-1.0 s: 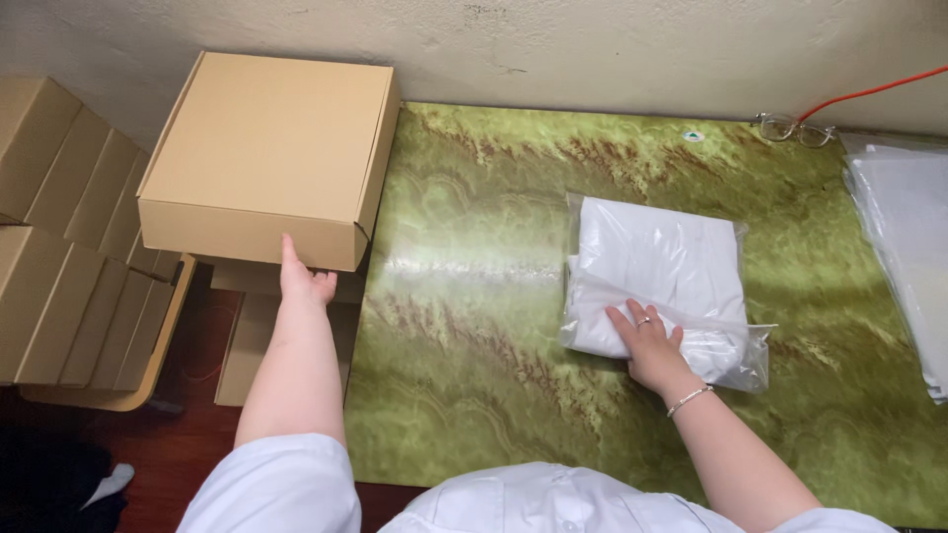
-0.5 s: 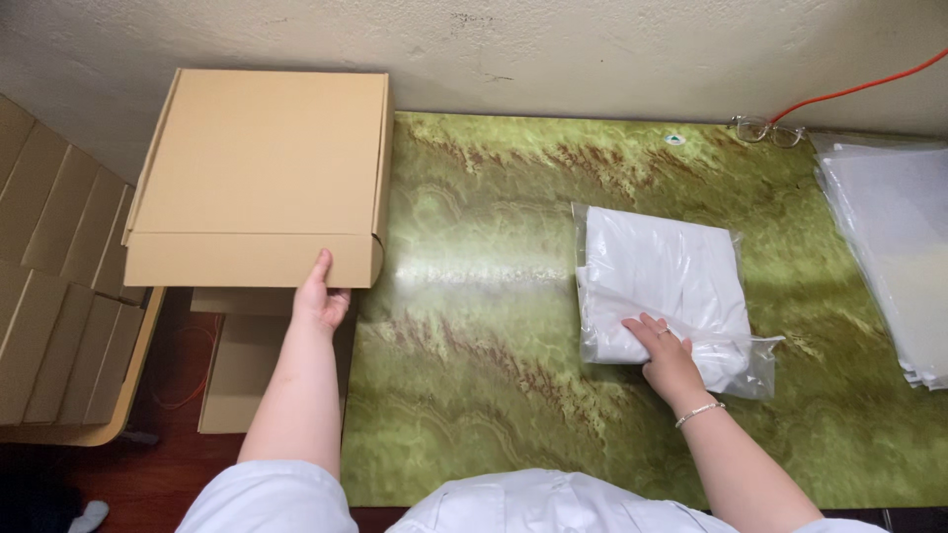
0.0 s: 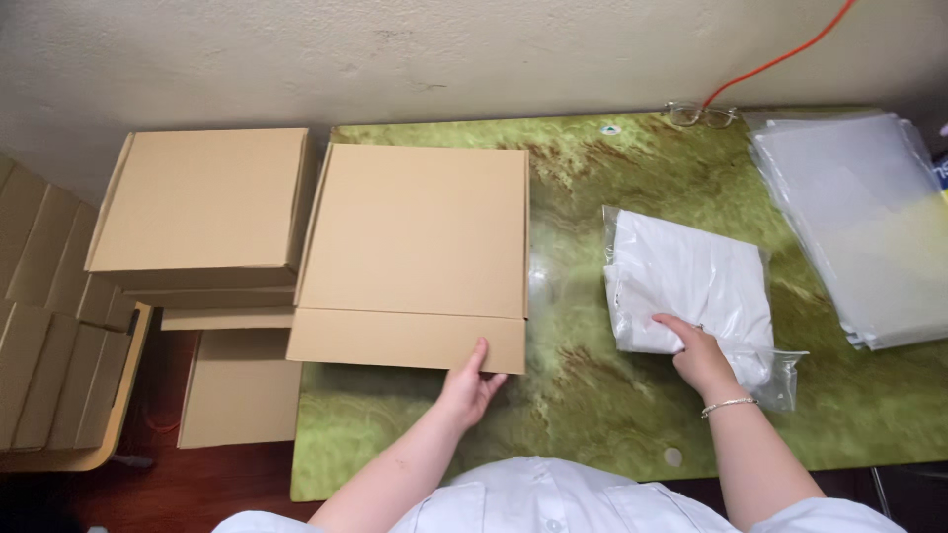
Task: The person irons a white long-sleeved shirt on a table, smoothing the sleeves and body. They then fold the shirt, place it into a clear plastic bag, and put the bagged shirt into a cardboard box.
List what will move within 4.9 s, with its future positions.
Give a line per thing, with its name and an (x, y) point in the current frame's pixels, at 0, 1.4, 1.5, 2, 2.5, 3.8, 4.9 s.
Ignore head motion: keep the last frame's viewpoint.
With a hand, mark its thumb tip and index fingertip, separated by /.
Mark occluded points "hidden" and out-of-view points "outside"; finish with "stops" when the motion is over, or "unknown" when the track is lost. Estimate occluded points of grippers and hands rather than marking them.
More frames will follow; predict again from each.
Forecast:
brown cardboard box with hinged lid: (415, 252) (523, 267) (531, 269) (532, 398) (532, 398) (541, 235) (576, 294)
folded white shirt in clear plastic bag: (690, 296) (821, 258) (820, 255) (586, 233) (540, 334) (533, 349) hidden
left hand: (482, 337)/(480, 337) (520, 395)/(514, 348) (522, 401)/(517, 354) (438, 288)/(495, 285) (490, 363)/(456, 373) (372, 206)/(401, 214) (429, 255)/(413, 250)
right hand: (688, 354)/(653, 315) (813, 296)/(838, 257) (816, 286)/(841, 242) (659, 259)/(635, 215) (599, 289)/(605, 289) (633, 219)/(635, 209) (668, 215)/(645, 219)

